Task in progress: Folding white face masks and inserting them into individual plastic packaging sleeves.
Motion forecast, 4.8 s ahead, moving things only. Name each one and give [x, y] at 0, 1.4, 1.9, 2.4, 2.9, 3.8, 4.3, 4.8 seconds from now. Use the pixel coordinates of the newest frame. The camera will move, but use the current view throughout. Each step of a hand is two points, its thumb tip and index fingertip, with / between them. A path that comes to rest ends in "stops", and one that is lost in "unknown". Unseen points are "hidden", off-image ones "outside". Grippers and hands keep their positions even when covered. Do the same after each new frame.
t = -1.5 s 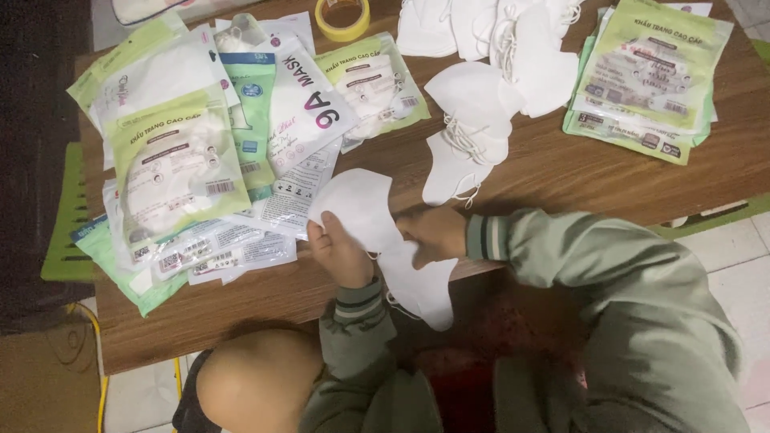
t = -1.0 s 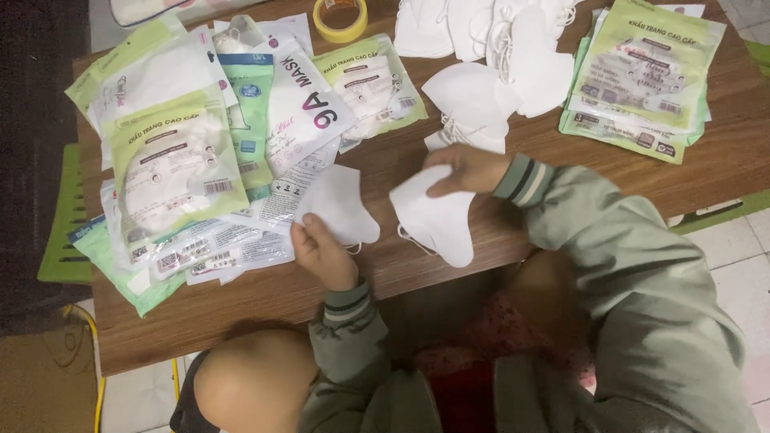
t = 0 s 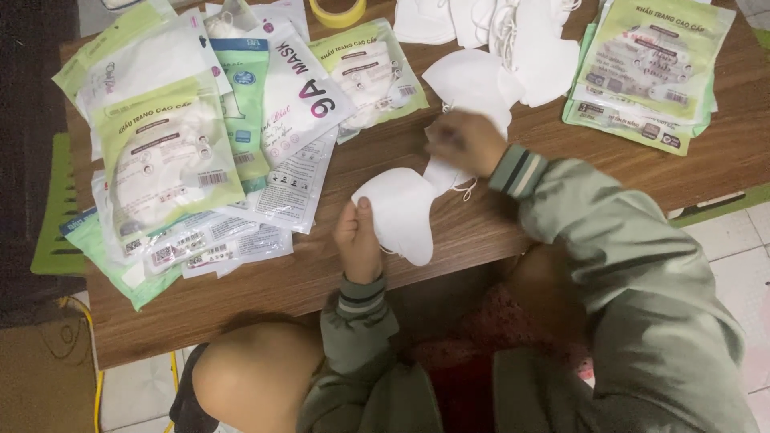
white folded face mask: [473, 84] [459, 166] [454, 164] [440, 196] hidden hidden hidden hidden
white folded face mask: hidden [488, 86] [488, 86] [488, 86] [488, 86] [466, 167] [459, 169] [459, 169]
left hand: [359, 202]/[368, 192] [374, 202]/[373, 189] stops
right hand: [427, 147]/[430, 134] [447, 149]/[442, 152] [467, 144]/[468, 122] [432, 165]/[423, 157] [442, 139]/[442, 122] [453, 157]/[452, 158] [469, 146]/[475, 120] [473, 133]/[471, 126]

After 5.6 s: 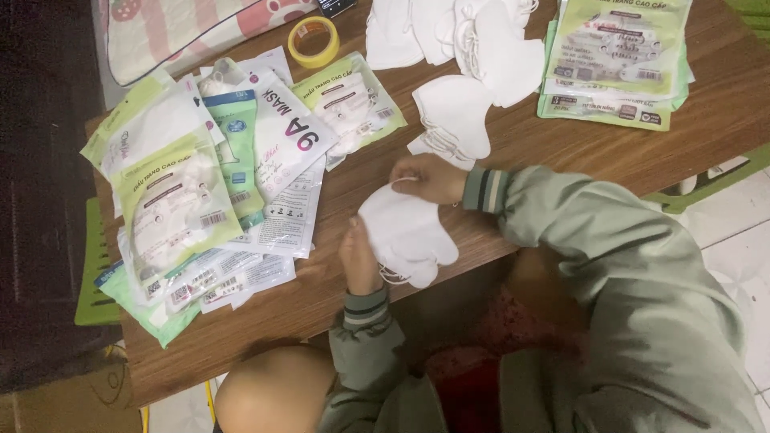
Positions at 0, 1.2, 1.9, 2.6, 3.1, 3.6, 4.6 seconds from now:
stack of white face masks: [401, 238] [398, 228] [396, 232] [400, 232] [394, 222] [390, 231] [393, 194]
white folded face mask: [455, 111] [446, 105] [395, 218] hidden hidden hidden hidden
left hand: [356, 215]/[375, 213] [373, 222]/[368, 213] [367, 218]/[368, 212] [372, 218]/[373, 211] [361, 216]/[369, 215] [378, 215]/[356, 204] [368, 179]/[368, 171]
right hand: [393, 187]/[392, 182] [444, 139]/[443, 127] [403, 195]/[398, 175] [403, 205]/[394, 188] [404, 172]/[396, 159] [382, 204]/[373, 186] [381, 59]/[351, 22]

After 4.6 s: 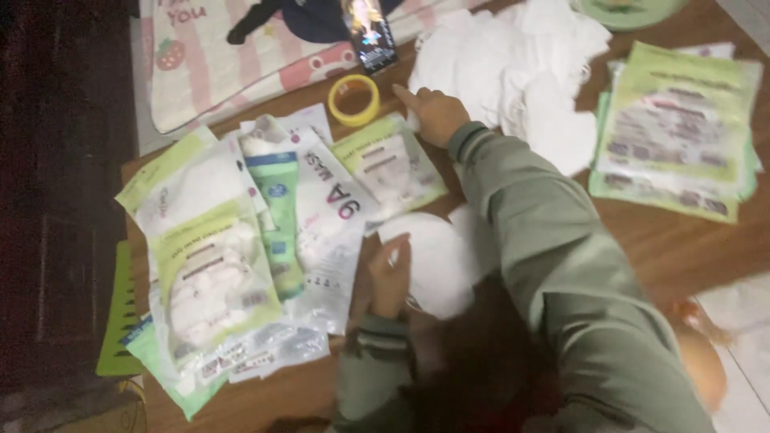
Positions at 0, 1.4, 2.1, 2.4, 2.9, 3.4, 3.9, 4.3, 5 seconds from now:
stack of white face masks: [431, 260] [421, 283] [427, 292] [424, 293] [418, 298] [419, 297] [417, 299] stops
white folded face mask: [486, 179] [486, 179] [486, 179] [486, 179] [486, 179] [486, 179] [486, 179] [473, 182] [472, 192]
left hand: [406, 243]/[406, 235] [401, 265]/[401, 255] [403, 277]/[408, 269] [402, 278]/[407, 283] [398, 282]/[398, 272] [398, 283]/[399, 273] [395, 284]/[397, 274] stops
right hand: [424, 121]/[397, 86] [496, 202]/[515, 161] [400, 115]/[378, 72] [387, 77]/[369, 36] [440, 153]/[433, 133] [490, 207]/[509, 157] [490, 193]/[520, 144] [497, 180]/[499, 169] [504, 192]/[504, 168]

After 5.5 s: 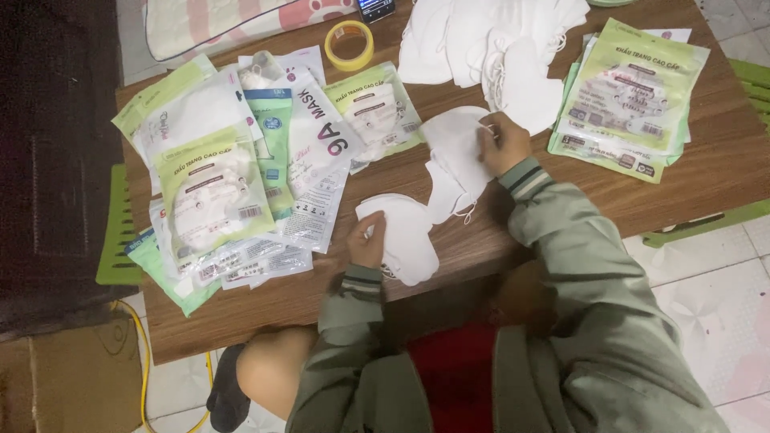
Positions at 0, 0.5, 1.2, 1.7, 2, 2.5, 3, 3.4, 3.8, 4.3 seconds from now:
white folded face mask: [457, 144] [406, 224] hidden hidden hidden hidden hidden hidden hidden hidden
white folded face mask: hidden [467, 140] [467, 140] [464, 144] [433, 175] hidden hidden hidden hidden hidden
white folded face mask: hidden hidden hidden hidden [470, 129] [470, 129] [470, 129] [458, 159] stops
right hand: [484, 129]/[481, 122] [422, 204]/[421, 198] [470, 156]/[492, 109] [482, 128]/[486, 118] [452, 154]/[455, 149] [425, 185]/[425, 178] [468, 171]/[467, 151] [450, 179]/[456, 174] [456, 167]/[473, 122] [461, 154]/[470, 123]

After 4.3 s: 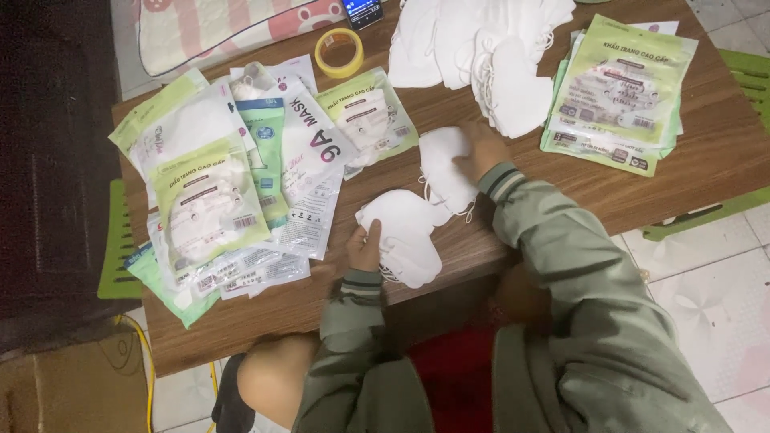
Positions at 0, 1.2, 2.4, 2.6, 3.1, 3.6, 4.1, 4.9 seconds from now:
stack of white face masks: [402, 235] [410, 242] [407, 244] [403, 227] [402, 229] [410, 228] [419, 258] [388, 222]
left hand: [377, 220]/[378, 216] [396, 220]/[374, 206] [384, 234]/[393, 219] [360, 231]/[352, 213] [373, 235]/[351, 208] [387, 232]/[389, 218] [416, 246]/[400, 234] [365, 200]/[375, 204]
right hand: [454, 155]/[461, 124] [401, 225]/[395, 192] [411, 232]/[400, 217] [413, 221]/[403, 204] [414, 224]/[415, 218] [406, 223]/[409, 218] [413, 262]/[408, 246] [413, 214]/[397, 199]

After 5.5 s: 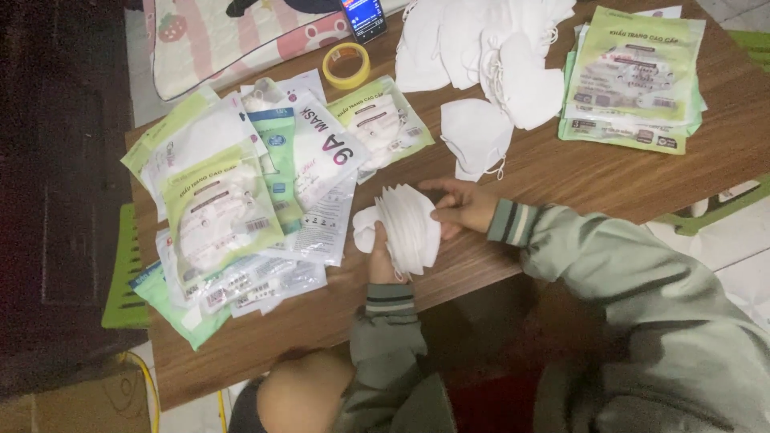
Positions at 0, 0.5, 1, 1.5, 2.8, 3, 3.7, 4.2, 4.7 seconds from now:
stack of white face masks: [402, 229] [416, 209] [411, 211] [415, 213] stops
left hand: [386, 209]/[395, 211] [396, 193]/[415, 192] stops
right hand: [432, 215]/[420, 187] [442, 184]/[434, 184] [436, 202]/[425, 194] [433, 201]/[426, 193] [439, 191]/[423, 167] [437, 191]/[425, 186] [443, 194]/[426, 178] [436, 203]/[423, 188] [436, 196]/[423, 186]

